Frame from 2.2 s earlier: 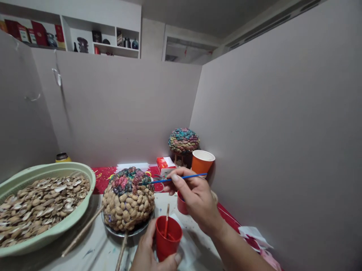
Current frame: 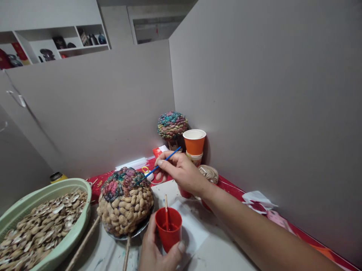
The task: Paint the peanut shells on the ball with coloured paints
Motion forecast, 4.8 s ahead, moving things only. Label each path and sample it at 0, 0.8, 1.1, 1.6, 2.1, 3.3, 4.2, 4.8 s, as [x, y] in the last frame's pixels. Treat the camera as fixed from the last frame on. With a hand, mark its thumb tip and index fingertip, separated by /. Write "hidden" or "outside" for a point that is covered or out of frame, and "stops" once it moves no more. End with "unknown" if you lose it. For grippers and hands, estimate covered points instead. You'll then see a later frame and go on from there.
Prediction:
blue paintbrush: [161, 165] [160, 163] [159, 165] [168, 177] [161, 217] [159, 179] [150, 179] [157, 178]
red cup with wooden stick: [169, 228] [169, 229] [169, 228] [169, 227] [170, 235] [156, 229] [166, 230] [168, 231]
left hand: [180, 241]/[164, 212] [181, 241]/[167, 212] [182, 242]/[169, 215] [178, 241]/[164, 213] [178, 245]/[162, 218] [165, 241]/[154, 214] [175, 245]/[161, 215] [178, 247]/[161, 213]
right hand: [153, 163]/[156, 169] [153, 156]/[158, 166] [154, 157]/[157, 167] [157, 173]/[166, 179] [156, 227]/[164, 233] [155, 169]/[162, 172] [145, 177]/[145, 183] [150, 177]/[148, 184]

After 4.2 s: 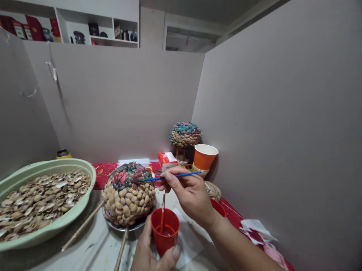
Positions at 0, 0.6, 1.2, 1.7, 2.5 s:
blue paintbrush: [168, 177] [178, 177] [175, 171] [172, 168] [168, 171]
right hand: [165, 174]/[161, 180] [171, 175]/[167, 181] [173, 165]/[171, 172] [173, 160]/[172, 169] [166, 168]/[163, 171]

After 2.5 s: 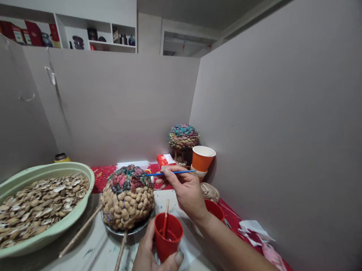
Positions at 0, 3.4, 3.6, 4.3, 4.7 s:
blue paintbrush: [166, 174] [177, 168] [190, 167] [206, 171] [215, 189]
right hand: [164, 170]/[161, 173] [174, 164]/[168, 172] [186, 161]/[180, 170] [205, 162]/[194, 169] [206, 187]/[193, 194]

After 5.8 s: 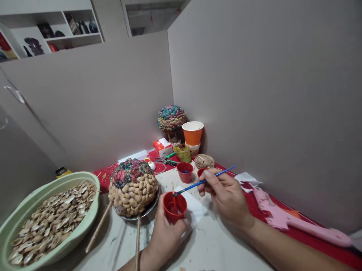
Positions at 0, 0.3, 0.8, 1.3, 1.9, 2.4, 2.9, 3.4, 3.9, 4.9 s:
blue paintbrush: [204, 181] [207, 183] [217, 183] [220, 191] [221, 203] [216, 200] [208, 203] [211, 201] [209, 201] [221, 197]
left hand: [185, 219]/[176, 196] [187, 220]/[178, 199] [184, 217]/[174, 193] [189, 217]/[176, 197] [188, 220]/[177, 195] [188, 222]/[179, 197] [186, 224]/[176, 199] [188, 222]/[179, 197] [193, 222]/[181, 199] [188, 215]/[174, 193]
right hand: [205, 172]/[201, 180] [207, 173]/[203, 181] [216, 173]/[208, 183] [218, 185]/[212, 195] [211, 197]/[206, 207] [207, 195]/[204, 203] [201, 199]/[199, 205] [203, 197]/[200, 205] [202, 196]/[200, 206] [212, 195]/[200, 193]

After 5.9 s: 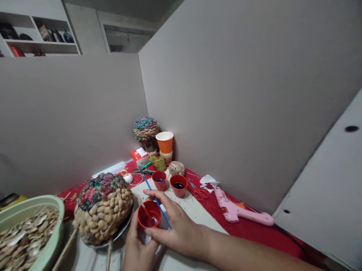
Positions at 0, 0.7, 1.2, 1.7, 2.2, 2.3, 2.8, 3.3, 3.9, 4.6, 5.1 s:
blue paintbrush: [155, 198] [190, 155] [199, 158] [185, 154] [145, 164] [145, 164] [141, 165] [142, 165] [153, 169] [157, 169] [156, 204]
red cup with wooden stick: [149, 215] [179, 167] [195, 171] [179, 166] [143, 171] [143, 171] [143, 177] stops
red cup of blue paint: [159, 180] [159, 180] [159, 180] [159, 180] [159, 180] [159, 180] [159, 180] [159, 180] [159, 180] [158, 183] [160, 217]
left hand: [158, 227]/[148, 207] [158, 227]/[153, 212] [159, 227]/[157, 217] [160, 230]/[160, 220] [159, 234]/[161, 221] [160, 235]/[161, 221] [160, 236]/[162, 222] [160, 236]/[162, 222] [160, 236]/[161, 222] [156, 230]/[156, 217] [165, 238]/[147, 206]
right hand: [152, 231]/[145, 194] [173, 171]/[182, 151] [187, 170]/[192, 156] [174, 169]/[178, 153] [139, 177]/[139, 164] [139, 177]/[138, 165] [138, 180]/[137, 167] [141, 182]/[140, 171] [149, 180]/[146, 166] [158, 183]/[152, 170] [157, 230]/[138, 201]

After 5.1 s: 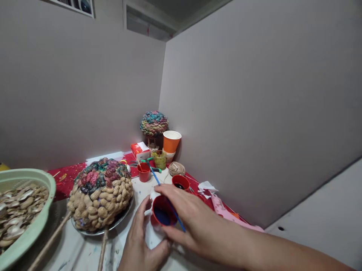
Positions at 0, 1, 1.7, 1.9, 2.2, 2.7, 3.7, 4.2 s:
blue paintbrush: [167, 199] [222, 205] [193, 219] [188, 217] [188, 211] [185, 213] [177, 205] [181, 194]
red cup of blue paint: [164, 213] [160, 229] [163, 228] [161, 222] [164, 221] [162, 223] [155, 220] [152, 213]
left hand: [163, 234]/[148, 199] [168, 232]/[152, 205] [168, 235]/[154, 206] [171, 229]/[157, 209] [174, 227]/[162, 209] [170, 228]/[157, 208] [168, 235]/[159, 209] [163, 224]/[149, 202]
right hand: [163, 226]/[149, 193] [228, 209]/[205, 210] [188, 219]/[185, 231] [185, 220]/[179, 226] [184, 213]/[178, 219] [178, 211]/[178, 224] [171, 205]/[171, 215] [180, 191]/[177, 199]

